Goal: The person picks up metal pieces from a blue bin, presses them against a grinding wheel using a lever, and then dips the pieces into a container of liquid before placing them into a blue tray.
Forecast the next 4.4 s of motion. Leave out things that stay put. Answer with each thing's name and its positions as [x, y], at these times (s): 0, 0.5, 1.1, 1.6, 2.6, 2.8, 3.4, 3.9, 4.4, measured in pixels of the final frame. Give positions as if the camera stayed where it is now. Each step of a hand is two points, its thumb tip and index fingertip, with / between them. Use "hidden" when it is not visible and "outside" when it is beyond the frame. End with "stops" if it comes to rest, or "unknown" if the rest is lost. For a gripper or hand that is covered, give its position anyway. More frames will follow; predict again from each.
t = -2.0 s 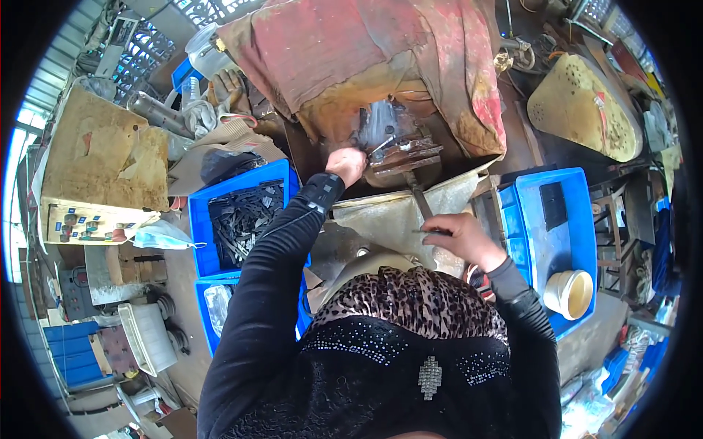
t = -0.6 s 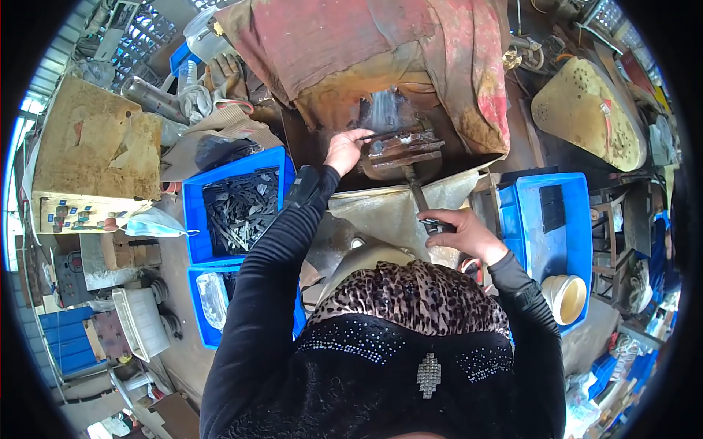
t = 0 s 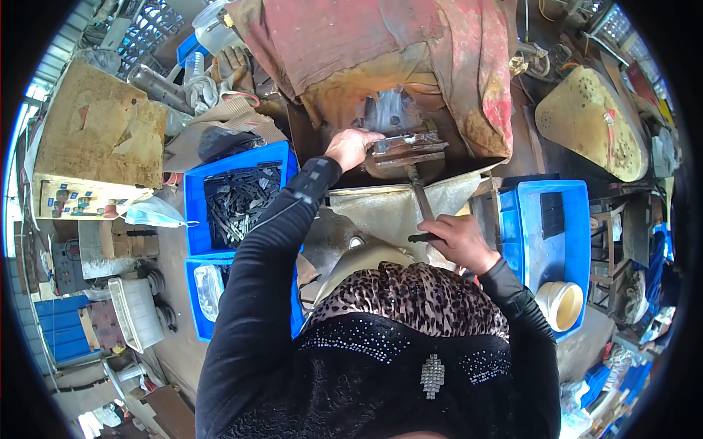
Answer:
hinged metal clamp with lever handle: [412, 172] [397, 127] [415, 99] [410, 89] stops
bunch of dark metal blades: [426, 237] [450, 106] [433, 1] [473, 89] [433, 130] [434, 122] [431, 122] [426, 121] [423, 122]
dark metal blade: [393, 138] [324, 104] [324, 104] [324, 104] hidden hidden hidden hidden hidden
dark metal blade: hidden hidden hidden [242, 208] [351, 134] [342, 132] [339, 129] stops
left hand: [364, 147]/[380, 138] [240, 180]/[240, 170] [272, 217]/[275, 209] [253, 211]/[251, 208] [342, 147]/[342, 143] [333, 148]/[339, 135] [330, 154]/[341, 140] [326, 153]/[334, 145] [324, 152]/[332, 144]
right hand: [429, 244]/[425, 230] [434, 113]/[430, 94] [423, 14]/[426, 8] [471, 101]/[469, 94] [433, 137]/[437, 141] [433, 135]/[438, 136] [427, 135]/[430, 136] [422, 135]/[424, 136] [420, 137]/[423, 137]

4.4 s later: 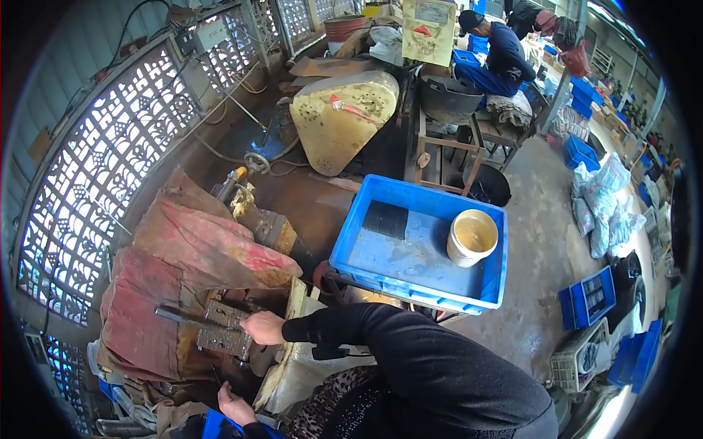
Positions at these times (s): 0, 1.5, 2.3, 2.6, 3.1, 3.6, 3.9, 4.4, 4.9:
hinged metal clamp with lever handle: [207, 325] [207, 325] [207, 325] [207, 325] [207, 325] [205, 335] [208, 345] [203, 328] [206, 328]
bunch of dark metal blades: [241, 323] [240, 321] [243, 322] [242, 322] [221, 308] [143, 306] [151, 304] [162, 302] [155, 307]
right hand: [250, 332]/[251, 328] [251, 330]/[253, 328] [251, 330]/[253, 327] [251, 330]/[253, 328] [229, 316]/[234, 313] [150, 314]/[151, 301] [153, 320]/[154, 309] [162, 311]/[161, 294] [159, 314]/[162, 304]

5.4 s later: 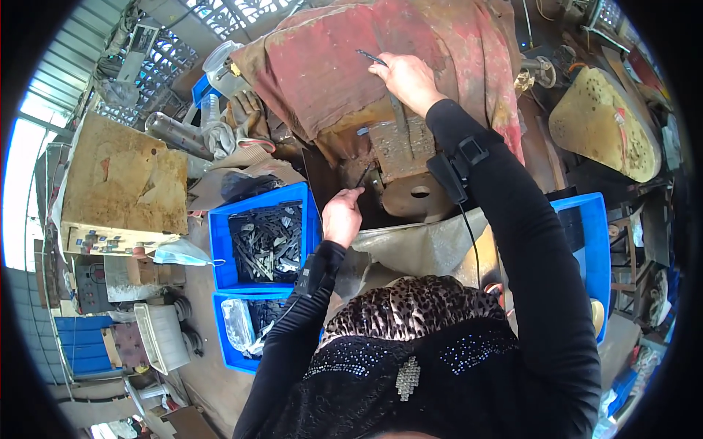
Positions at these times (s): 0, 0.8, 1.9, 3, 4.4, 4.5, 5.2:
hinged metal clamp with lever handle: [402, 128] [422, 187] [438, 243] [428, 209] [399, 134] [402, 129] [402, 129]
bunch of dark metal blades: [373, 59] [435, 207] [470, 172] [442, 272] [407, 80] [414, 86] [454, 163]
dark metal blade: [364, 131] [364, 131] [422, 178] hidden hidden hidden hidden
dark metal blade: [361, 179] [364, 144] hidden [407, 174] hidden hidden hidden
left hand: [353, 201]/[362, 190] [359, 176]/[364, 165] [437, 197]/[432, 198] [382, 185]/[400, 175] [291, 230]/[292, 223] [289, 232]/[289, 226] [325, 192]/[321, 169]
right hand: [373, 68]/[383, 67] [429, 215]/[430, 202] [463, 171]/[457, 163] [443, 281]/[438, 266] [406, 93]/[409, 77] [409, 100]/[412, 83] [450, 180]/[455, 176]

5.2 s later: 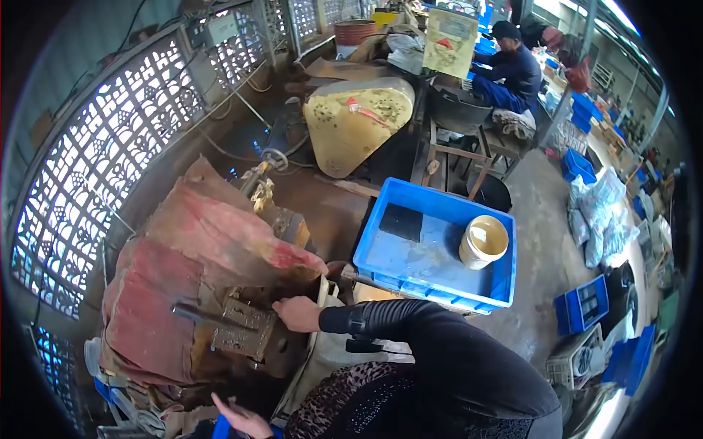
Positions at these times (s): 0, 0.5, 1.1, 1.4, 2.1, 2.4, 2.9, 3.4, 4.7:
dark metal blade: hidden [244, 370] [242, 382] [222, 375] [244, 381] [249, 382] [244, 381] [239, 380] [260, 381]
left hand: [232, 405]/[214, 394] [253, 394]/[249, 380] [255, 400]/[247, 389] [255, 388]/[233, 372] [285, 376]/[241, 379] [295, 380]/[250, 381] unknown
right hand: [285, 318]/[285, 311] [282, 319]/[279, 312] [282, 319]/[281, 313] [285, 316]/[285, 312] [281, 308]/[285, 303] [282, 308]/[284, 303] [280, 309]/[282, 302] stops

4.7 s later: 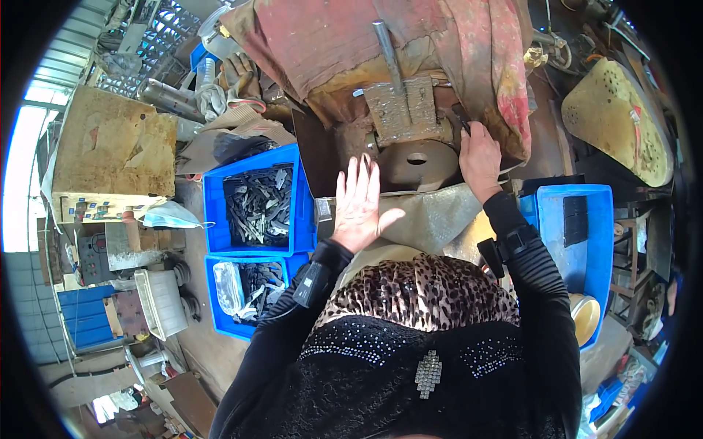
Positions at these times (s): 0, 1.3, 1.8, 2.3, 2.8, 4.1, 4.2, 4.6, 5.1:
hinged metal clamp with lever handle: [400, 90] [400, 90] [400, 90] [402, 91] [402, 89] [424, 178] stops
bunch of dark metal blades: [465, 125] [457, 123] [431, 51] [379, 19] [380, 18] [489, 158] [488, 149] [474, 140] [444, 237]
dark metal blade: [359, 92] [359, 92] [359, 92] [359, 92] [359, 92] [359, 92] [359, 92] [473, 126] hidden
dark metal blade: [367, 162] [366, 115] [353, 136] [347, 136] [353, 124] [392, 114] [416, 120] [407, 131] [401, 139]
left hand: [402, 212]/[371, 162] [330, 117]/[372, 104] [362, 161]/[368, 143] [369, 165]/[372, 159] [364, 160]/[370, 151] [381, 142]/[372, 151] [402, 144]/[392, 152] [392, 159]/[408, 136] [378, 146]/[394, 137]
right hand: [465, 133]/[470, 129] [461, 133]/[467, 134] [422, 64]/[433, 63] [373, 28]/[382, 20] [372, 27]/[381, 21] [472, 178]/[468, 173] [477, 147]/[470, 142] [466, 141]/[460, 136] [435, 252]/[429, 227]

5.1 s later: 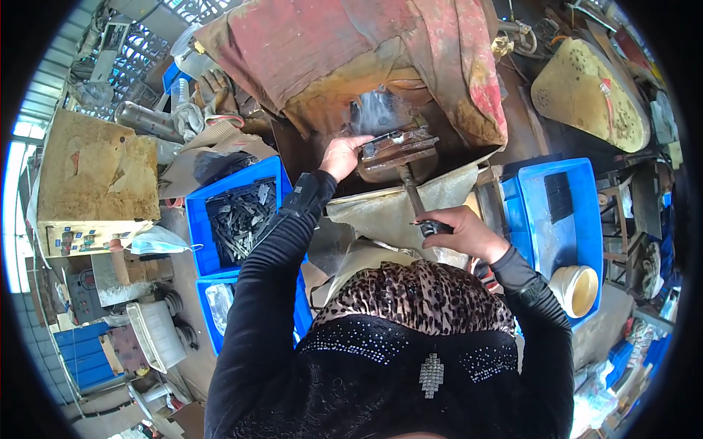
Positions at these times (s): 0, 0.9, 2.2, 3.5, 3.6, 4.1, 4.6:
hinged metal clamp with lever handle: [404, 173] [396, 158] [384, 107] [374, 93] stops
bunch of dark metal blades: [435, 228] [429, 200] [382, 59] [409, 68] [428, 98] [429, 122] [425, 121]
dark metal blade: [381, 137] [334, 98] stops
left hand: [357, 150]/[372, 138] [309, 147]/[327, 137] [293, 146]/[325, 124] [349, 163]/[344, 151] [351, 163]/[346, 153] stops
right hand: [428, 244]/[419, 220] [417, 213]/[415, 192] [371, 75]/[372, 68] [407, 82]/[408, 79] [424, 110]/[424, 108] [432, 136]/[430, 136] [428, 137]/[429, 134]

